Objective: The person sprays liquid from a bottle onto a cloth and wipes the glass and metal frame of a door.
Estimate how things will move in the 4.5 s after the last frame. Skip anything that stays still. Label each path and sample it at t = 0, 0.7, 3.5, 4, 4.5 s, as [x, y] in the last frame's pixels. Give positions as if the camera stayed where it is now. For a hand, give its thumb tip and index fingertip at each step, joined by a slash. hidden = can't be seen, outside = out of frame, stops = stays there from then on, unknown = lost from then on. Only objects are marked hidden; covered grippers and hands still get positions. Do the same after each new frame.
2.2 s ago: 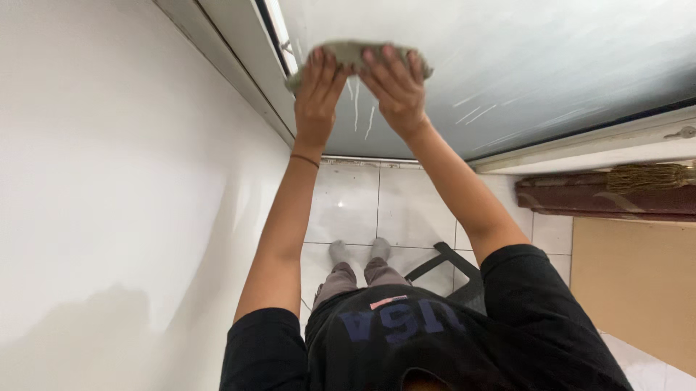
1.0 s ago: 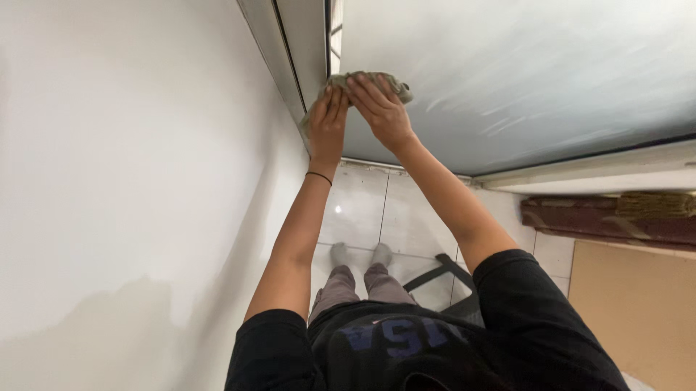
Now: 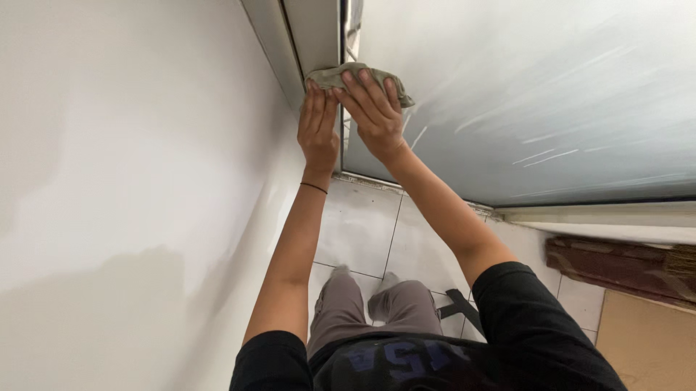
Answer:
gray-green cleaning cloth: [355, 81] [324, 69] outside [485, 52] [559, 14]
left hand: [326, 103]/[332, 86] [293, 95]/[301, 76] outside [442, 61]/[479, 50] [500, 47]/[542, 32]
right hand: [348, 97]/[335, 85] [320, 87]/[302, 73] outside [494, 68]/[489, 53] [551, 50]/[545, 39]

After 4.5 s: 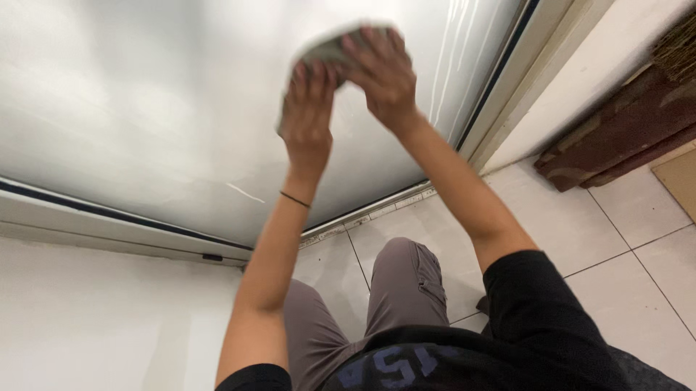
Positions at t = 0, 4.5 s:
gray-green cleaning cloth: [332, 52] [435, 142]
left hand: [320, 94]/[330, 69] [436, 153]/[454, 147]
right hand: [351, 70]/[341, 68] [471, 147]/[468, 148]

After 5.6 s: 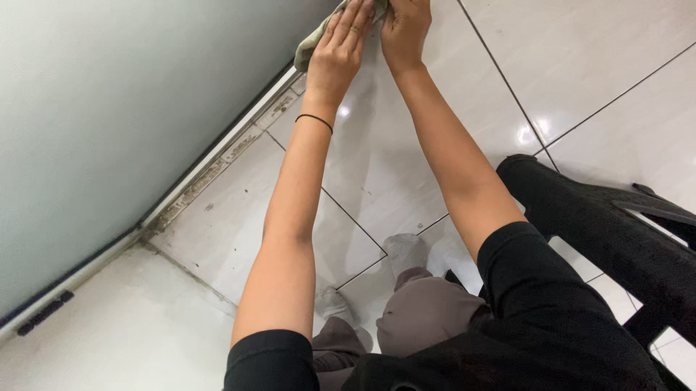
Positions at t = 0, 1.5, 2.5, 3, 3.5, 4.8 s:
gray-green cleaning cloth: [332, 24] [291, 272] outside [62, 340] hidden [210, 239]
left hand: [349, 34]/[366, 9] [291, 290]/[291, 276] outside [68, 285]/[31, 285] [234, 285]/[216, 289] [241, 264]/[220, 246]

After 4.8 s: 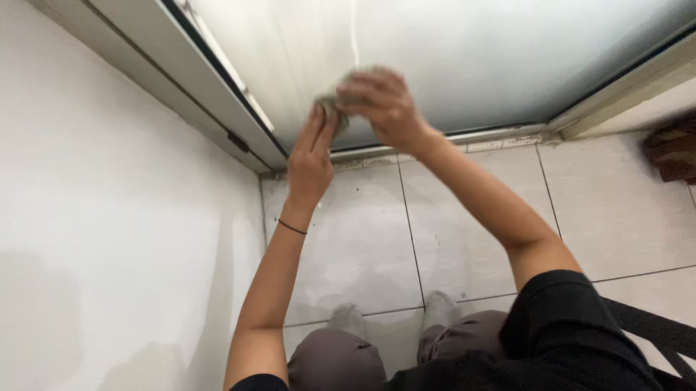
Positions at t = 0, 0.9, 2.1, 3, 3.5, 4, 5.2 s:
gray-green cleaning cloth: [339, 103] outside [386, 132] outside outside outside outside
left hand: [318, 141]/[334, 114] [374, 2]/outside [366, 155]/[384, 138] outside outside outside outside

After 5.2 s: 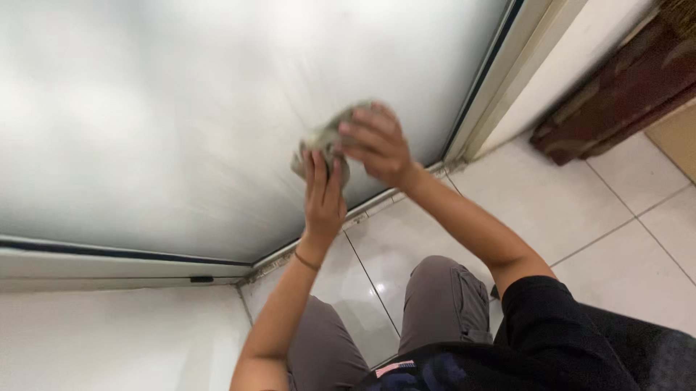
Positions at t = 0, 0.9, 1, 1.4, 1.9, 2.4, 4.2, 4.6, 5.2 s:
gray-green cleaning cloth: [329, 139] [384, 154] [387, 179] [380, 220] [379, 230] [391, 205] [529, 158] [537, 176] [527, 210]
left hand: [330, 183]/[336, 158] [376, 178]/[385, 162] [378, 199]/[387, 184] [369, 239]/[378, 226] [364, 250]/[379, 234] [383, 242]/[388, 216] [494, 165]/[523, 148] [522, 191]/[539, 169] [512, 237]/[521, 214]
right hand: [347, 150]/[336, 148] [391, 164]/[387, 165] [393, 187]/[391, 187] [387, 227]/[386, 228] [391, 236]/[386, 236] [400, 212]/[391, 211] [544, 158]/[538, 152] [559, 177]/[556, 169] [548, 223]/[540, 217]

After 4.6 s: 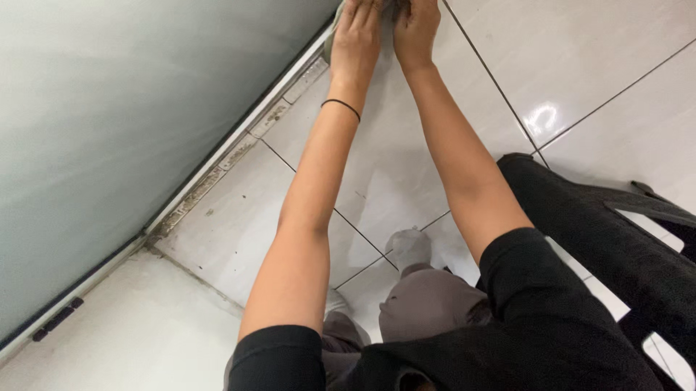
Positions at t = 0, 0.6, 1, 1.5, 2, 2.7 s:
gray-green cleaning cloth: [381, 7] [377, 63] [320, 145] [287, 199] [225, 264] [236, 215]
left hand: [370, 34]/outside [369, 103]/[372, 71] [325, 173]/[318, 150] [302, 220]/[291, 201] [268, 239]/[236, 256] [267, 243]/[244, 231]
right hand: [408, 0]/outside [403, 74]/[391, 71] [348, 145]/[332, 146] [310, 200]/[295, 204] [236, 297]/[219, 309] [252, 240]/[237, 245]

